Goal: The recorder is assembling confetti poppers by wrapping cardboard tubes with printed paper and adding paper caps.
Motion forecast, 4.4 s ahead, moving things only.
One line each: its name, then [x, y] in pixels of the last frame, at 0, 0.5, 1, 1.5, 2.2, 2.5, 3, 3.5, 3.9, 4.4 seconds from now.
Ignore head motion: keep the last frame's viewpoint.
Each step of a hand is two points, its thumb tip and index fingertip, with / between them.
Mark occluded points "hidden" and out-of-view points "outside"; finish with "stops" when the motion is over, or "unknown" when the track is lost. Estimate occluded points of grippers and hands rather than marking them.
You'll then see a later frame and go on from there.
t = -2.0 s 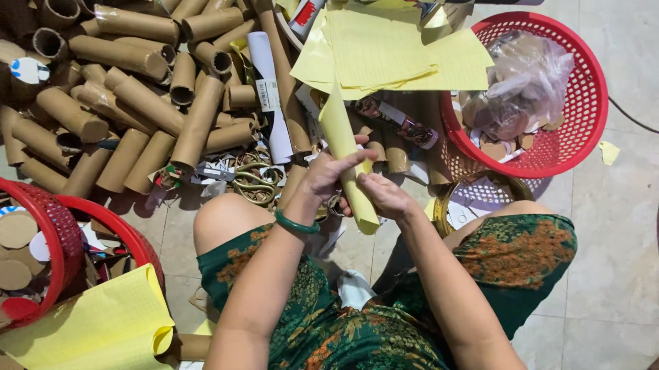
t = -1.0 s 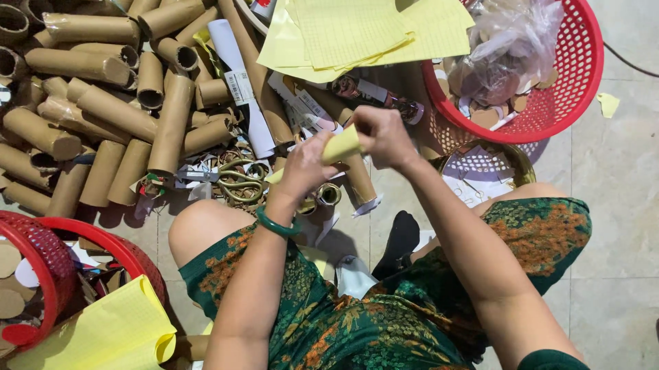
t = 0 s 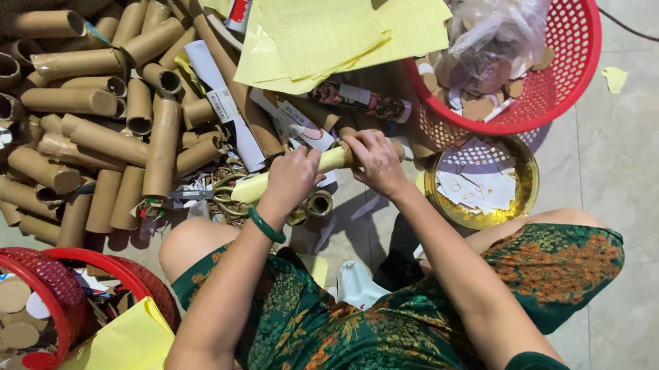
rolled yellow paper: [301, 171] [345, 190] [354, 173] [350, 165] [345, 173] [346, 168] [351, 187] [337, 200] [340, 201] [342, 205]
brown cardboard tube: [355, 152] [353, 177] [351, 182] [347, 175] [345, 178] [346, 177] [346, 193] [332, 206] stops
left hand: [324, 177]/[312, 159] [361, 182]/[356, 176] [344, 155]/[351, 159] [340, 164]/[337, 155] [336, 174]/[339, 161] [341, 175]/[343, 159] [348, 177]/[343, 163] [335, 221]/[332, 182] [322, 212]/[330, 190] [326, 224]/[333, 194]
right hand: [356, 169]/[346, 137] [356, 187]/[349, 164] [359, 172]/[354, 163] [359, 152]/[353, 157] [348, 163]/[348, 165] [351, 168]/[353, 163] [350, 177]/[349, 172] [339, 190]/[337, 185] [339, 193]/[337, 187] [340, 198]/[338, 192]

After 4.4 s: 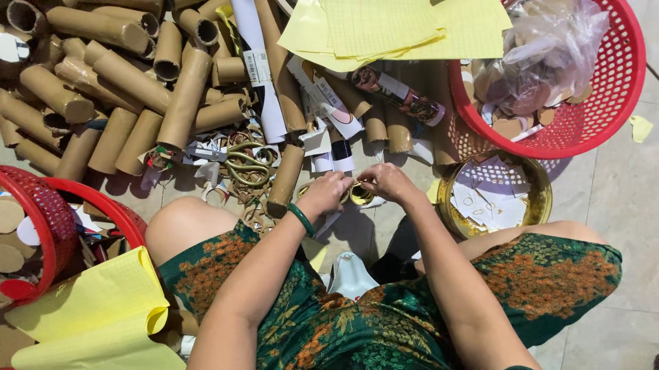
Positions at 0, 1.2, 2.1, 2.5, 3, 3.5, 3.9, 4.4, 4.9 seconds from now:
rolled yellow paper: [361, 193] [373, 176] [376, 122] stops
brown cardboard tube: [360, 195] [364, 184] [371, 152] stops
white barcode label: hidden hidden [352, 159] [350, 133] [346, 132] [347, 134] [368, 147] stops
left hand: [339, 209]/[352, 181] [319, 150]/[326, 147] [348, 157]/[342, 156] [355, 140]/[353, 130] [346, 133]/[342, 129] [347, 138]/[334, 121] [366, 150]/[366, 146] stops
right hand: [361, 185]/[360, 179] [376, 169]/[375, 166] [363, 165]/[366, 151] [372, 141]/[367, 143] [372, 144]/[370, 145] [371, 149]/[371, 150] stops

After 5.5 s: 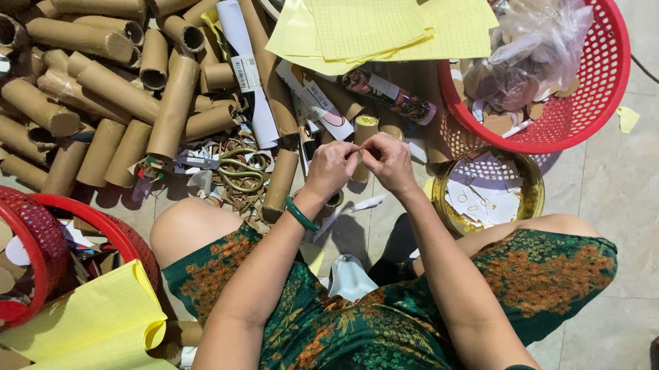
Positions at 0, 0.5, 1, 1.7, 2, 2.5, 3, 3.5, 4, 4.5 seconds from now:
brown cardboard tube: [362, 150] [362, 150] [362, 150] [362, 150] [362, 150] [362, 150] [362, 150] [374, 143] [381, 118] [377, 121]
white barcode label: [359, 151] [359, 145] [355, 137] [344, 135] [361, 125] [385, 147] [398, 145] [408, 139] [395, 133] [387, 133]
white label backing paper: hidden hidden hidden [403, 165] [385, 217] stops
left hand: [359, 154]/[359, 148] [349, 146]/[351, 148] [332, 135]/[334, 137] [317, 131]/[319, 136] [361, 140]/[367, 138] [366, 132]/[365, 130] [361, 129]/[356, 128] [377, 149]/[358, 138] [369, 115]/[385, 113] [367, 112]/[382, 118]
right hand: [363, 151]/[366, 149] [364, 150]/[365, 150] [382, 138]/[383, 141] [420, 139]/[426, 124] [374, 146]/[372, 133] [400, 143]/[400, 137] [416, 140]/[413, 135] [421, 136]/[425, 130] [405, 129]/[411, 122] [394, 129]/[402, 120]

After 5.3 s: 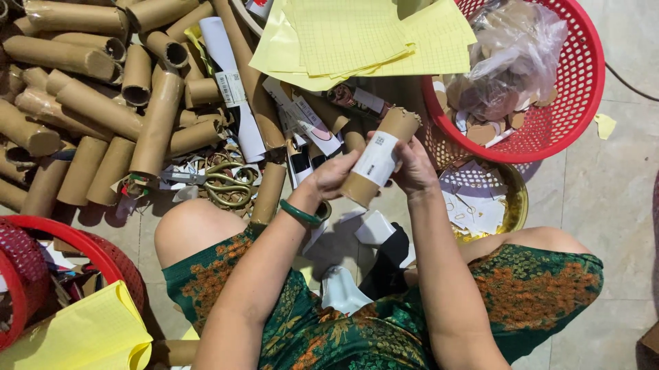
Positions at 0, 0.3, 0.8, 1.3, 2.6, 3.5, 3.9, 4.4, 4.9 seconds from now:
brown cardboard tube: [380, 156] [384, 149] [371, 180] [342, 198] [353, 210] stops
brown cardboard tube: [268, 194] [268, 194] [268, 194] [268, 194] [268, 194] [268, 194] [268, 194] [283, 192] [319, 163]
white barcode label: [377, 158] [380, 152] [370, 173] [339, 198] [348, 206] stops
white and pink printed paper roll: [303, 117] [303, 117] [303, 117] [303, 117] [296, 127] [266, 142] stops
white and red paper roll: hidden hidden hidden hidden hidden [300, 137] [256, 149] [256, 158] [300, 150]
white barcode label: hidden hidden hidden hidden hidden [302, 140] [255, 148] [256, 158] [298, 146]
left hand: [359, 144]/[385, 152] [362, 156]/[376, 163] [378, 181]/[363, 159] [316, 147]/[323, 147] [306, 158]/[294, 154] [299, 158]/[287, 149] [269, 155]/[258, 145] [269, 168]/[260, 157] [311, 161]/[303, 150]
right hand: [401, 144]/[384, 121] [406, 131]/[393, 118] [378, 142]/[386, 137] [343, 169]/[352, 164] [326, 165]/[324, 158] [319, 162]/[313, 159] [299, 171]/[293, 164] [298, 174]/[300, 170] [331, 140]/[327, 132]

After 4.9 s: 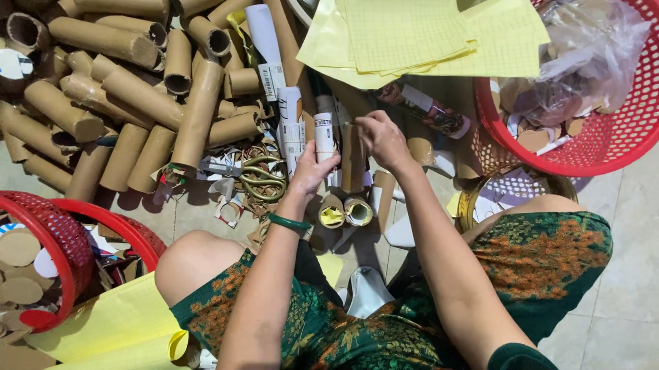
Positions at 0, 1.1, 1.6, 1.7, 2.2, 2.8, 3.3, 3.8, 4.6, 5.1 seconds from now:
brown cardboard tube: [352, 159] [367, 159] stops
white and red paper roll: [325, 142] [422, 178] [395, 164] [384, 158] [357, 142] [362, 146] [328, 130] [376, 144] [343, 146] [308, 136]
white barcode label: [324, 138] [425, 174] [397, 155] [390, 155] [363, 158] [365, 163] [371, 154] [383, 157] [387, 147] [362, 135]
left hand: [337, 154]/[328, 142] [425, 175]/[425, 181] [408, 164]/[413, 168] [399, 163]/[397, 162] [369, 159]/[368, 148] [372, 167]/[369, 155] [349, 137]/[346, 134] [390, 157]/[377, 147] [364, 147]/[357, 143] [331, 135]/[322, 129]
right hand: [359, 134]/[356, 125] [509, 181]/[516, 179] [409, 158]/[410, 144] [402, 155]/[403, 149] [395, 153]/[392, 156] [392, 166]/[389, 166] [407, 158]/[406, 158] [391, 157]/[392, 159] [412, 153]/[414, 153] [457, 152]/[462, 151]

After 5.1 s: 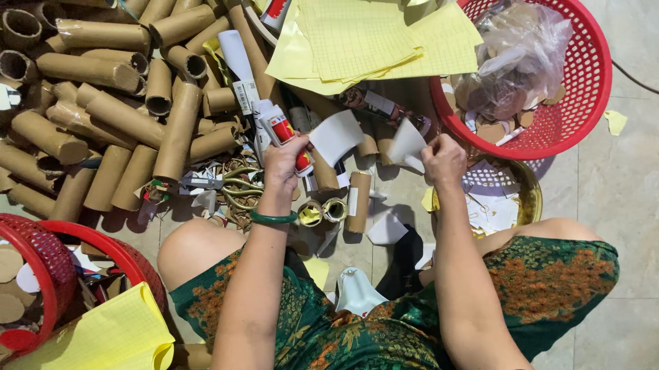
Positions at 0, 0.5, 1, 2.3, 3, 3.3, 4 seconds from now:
brown cardboard tube: [325, 173] [325, 173] [325, 173] [315, 96] [314, 56] [316, 102] [308, 84]
white and red paper roll: [285, 141] [305, 145] [286, 163] [304, 172] [306, 158] stops
white barcode label: [336, 137] [325, 139] [328, 162] [331, 163] [336, 153] [333, 154] [325, 163]
white label backing paper: [408, 146] [424, 158] stops
left hand: [306, 138]/[298, 134] [325, 142]/[318, 138] [303, 161]/[290, 164] [317, 166]/[307, 165] [321, 156]/[323, 153] [325, 154]/[316, 153] [321, 153]/[305, 157]
right hand: [428, 147]/[432, 146] [341, 155]/[339, 141] [343, 158]/[342, 148] [332, 161]/[342, 150] [334, 152]/[330, 141] [339, 140]/[330, 141] [331, 153]/[334, 139]

